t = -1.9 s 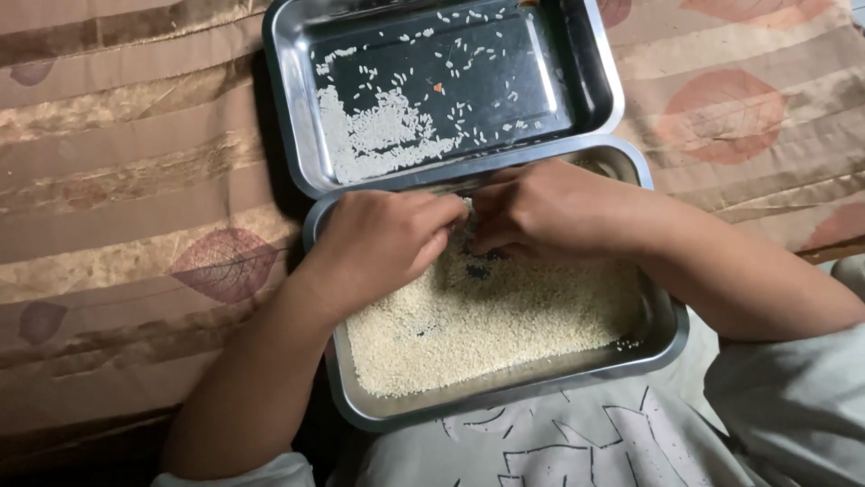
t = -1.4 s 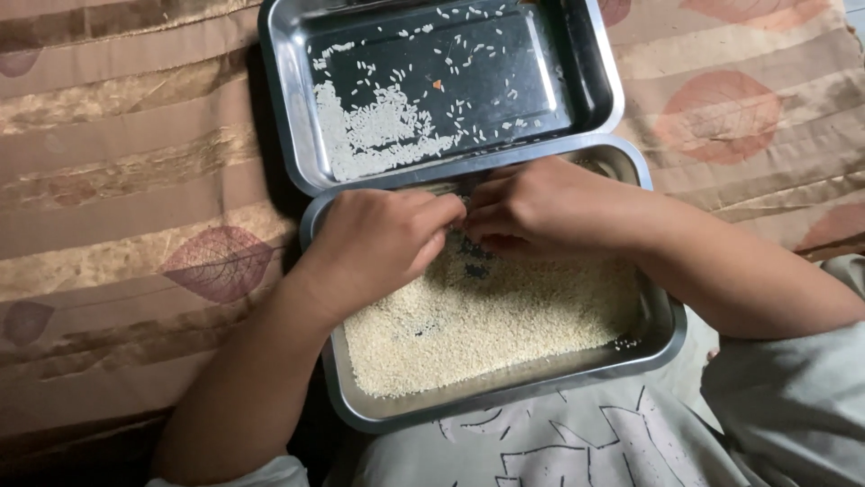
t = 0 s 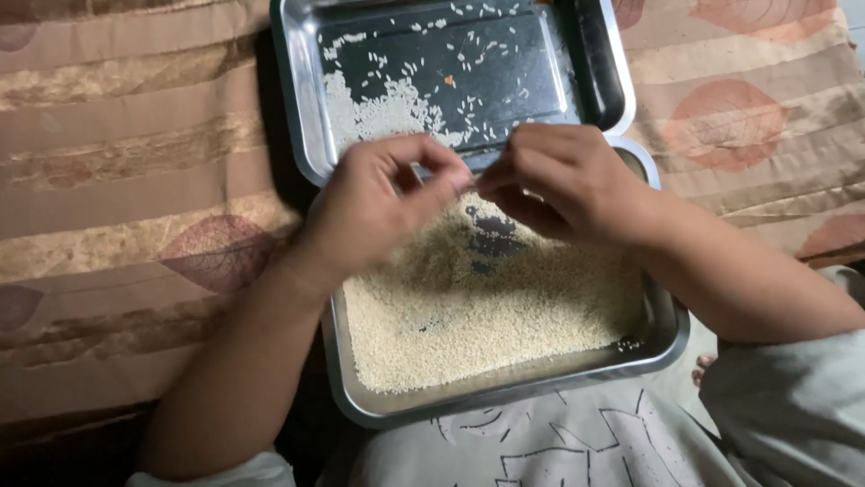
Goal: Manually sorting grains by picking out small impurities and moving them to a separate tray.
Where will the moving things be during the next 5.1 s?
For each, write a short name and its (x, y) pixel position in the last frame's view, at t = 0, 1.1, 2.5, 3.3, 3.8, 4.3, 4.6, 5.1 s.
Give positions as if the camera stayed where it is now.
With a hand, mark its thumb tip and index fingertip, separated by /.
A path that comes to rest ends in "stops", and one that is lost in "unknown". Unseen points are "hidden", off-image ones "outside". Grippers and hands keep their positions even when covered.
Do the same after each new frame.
pile of small pale yellow grains: (489, 314) (481, 306) (482, 306) (482, 305) (485, 304) (490, 291) (493, 290) (498, 286)
left hand: (453, 193)/(461, 193) (440, 228)/(453, 237) (441, 226)/(449, 228) (443, 231)/(446, 231) (440, 227)/(437, 240) (482, 229)/(527, 211) (430, 258)/(478, 234) (486, 331)/(478, 237)
right hand: (487, 183)/(481, 190) (528, 228)/(500, 218) (507, 233)/(494, 226) (496, 217)/(507, 215) (505, 185)/(514, 184) (586, 119)/(555, 116) (527, 130)/(505, 117) (519, 124)/(499, 116)

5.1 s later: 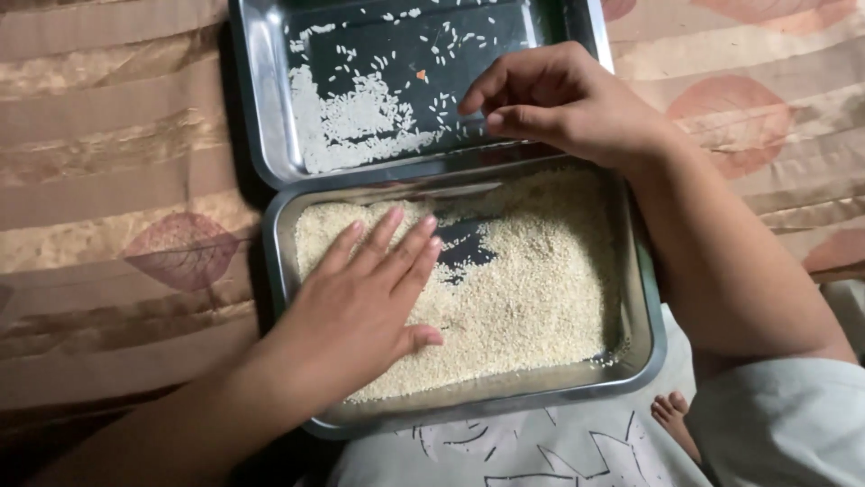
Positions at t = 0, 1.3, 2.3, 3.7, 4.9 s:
left hand: (448, 338)/(439, 241) (452, 318)/(447, 224) (437, 298)/(421, 251) (420, 220)/(425, 239) (443, 222)/(437, 220)
right hand: (485, 122)/(465, 113) (496, 119)/(473, 110) (482, 250)/(462, 250) (479, 230)/(486, 224) (486, 205)/(469, 180)

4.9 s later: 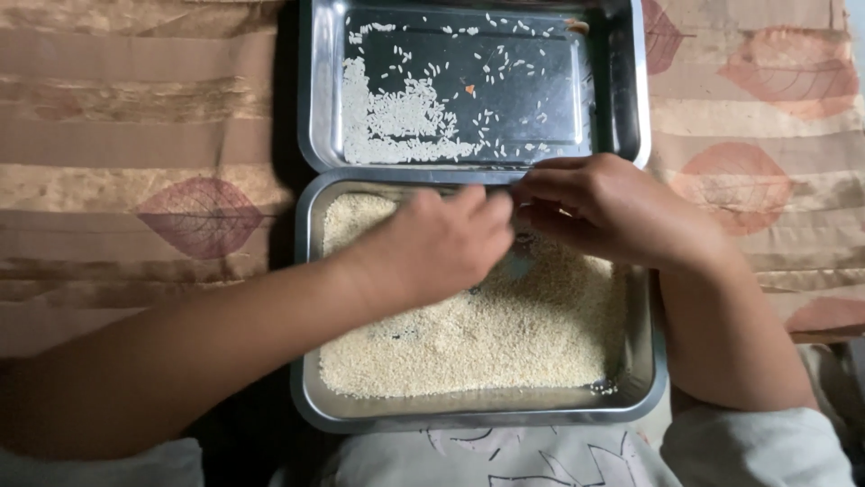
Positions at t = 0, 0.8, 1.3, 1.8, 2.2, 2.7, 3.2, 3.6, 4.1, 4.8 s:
left hand: (471, 234)/(466, 231) (475, 236)/(465, 242) (477, 227)/(473, 231) (472, 231)/(461, 244) (466, 221)/(478, 222) (436, 216)/(432, 249) (440, 222)/(424, 251) (447, 234)/(438, 254) (450, 231)/(444, 244) (453, 221)/(447, 237)
right hand: (520, 224)/(506, 198) (541, 161)/(524, 155) (528, 177)/(519, 161) (537, 177)/(523, 173) (539, 231)/(526, 235) (525, 254)/(486, 243) (524, 249)/(503, 245) (520, 239)/(492, 233) (518, 239)/(508, 238) (502, 241)/(487, 233)

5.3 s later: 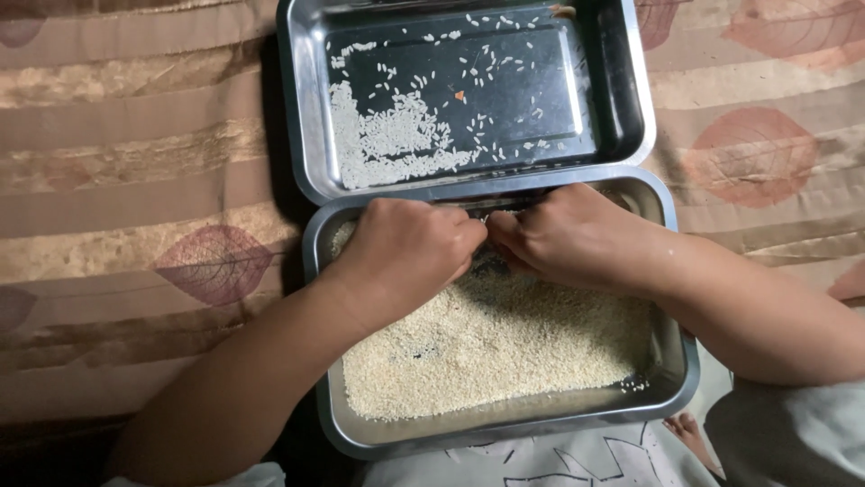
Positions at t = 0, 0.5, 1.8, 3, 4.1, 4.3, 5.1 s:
left hand: (458, 239)/(456, 249) (451, 237)/(459, 251) (430, 149)/(412, 156) (450, 254)/(464, 257) (449, 250)/(440, 259) (451, 248)/(443, 256) (447, 187)/(456, 201)
right hand: (507, 241)/(493, 222) (516, 244)/(511, 228) (499, 255)/(503, 251) (529, 254)/(489, 257) (500, 260)/(493, 251) (487, 249)/(494, 242) (525, 224)/(508, 216)

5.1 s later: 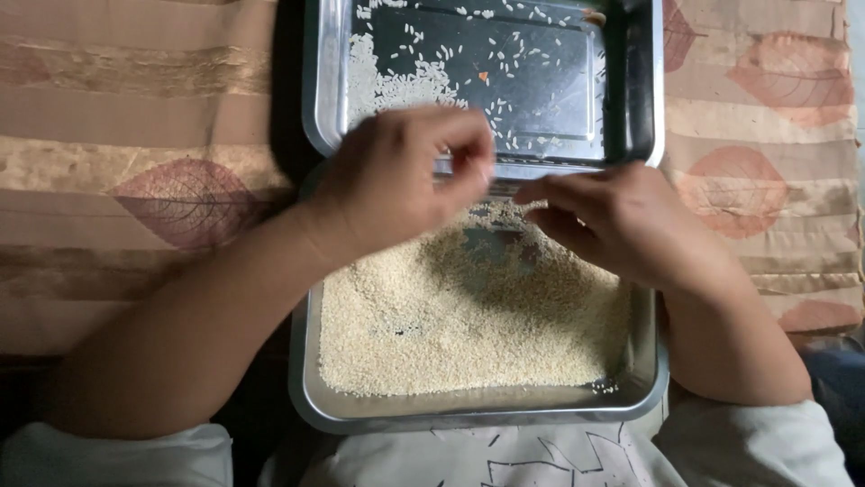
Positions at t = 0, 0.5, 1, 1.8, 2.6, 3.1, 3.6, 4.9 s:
left hand: (473, 160)/(479, 176) (467, 123)/(468, 117) (457, 197)/(466, 188) (459, 198)/(468, 187) (460, 197)/(468, 187) (463, 199)/(467, 188) (462, 197)/(467, 187) (465, 227)/(450, 237)
right hand: (537, 214)/(522, 203) (534, 231)/(507, 218) (519, 224)/(478, 208) (512, 226)/(477, 207) (516, 227)/(494, 207) (529, 225)/(474, 202) (508, 220)/(501, 200) (551, 127)/(533, 89)

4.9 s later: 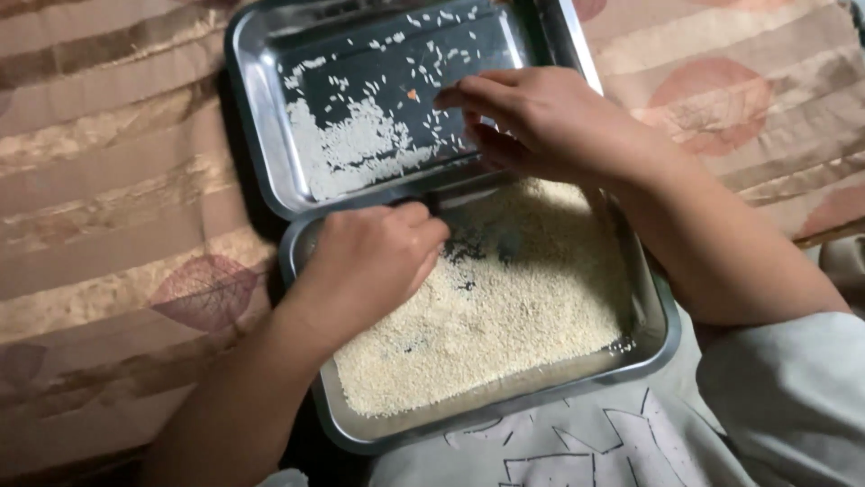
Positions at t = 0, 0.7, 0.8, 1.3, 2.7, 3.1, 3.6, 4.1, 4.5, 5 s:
left hand: (433, 239)/(423, 251) (433, 230)/(446, 241) (434, 234)/(444, 249) (441, 230)/(469, 238) (439, 281)/(415, 290) (442, 281)/(414, 292) (425, 239)/(416, 253) (447, 207)/(446, 209) (360, 160)/(362, 184) (365, 135)/(339, 91)
right hand: (470, 126)/(438, 101) (466, 147)/(455, 148) (465, 148)/(474, 151) (467, 157)/(464, 156) (459, 234)/(471, 223) (456, 231)/(469, 221) (455, 233)/(448, 217) (454, 210)/(460, 207) (457, 221)/(462, 215) (497, 242)/(488, 234)

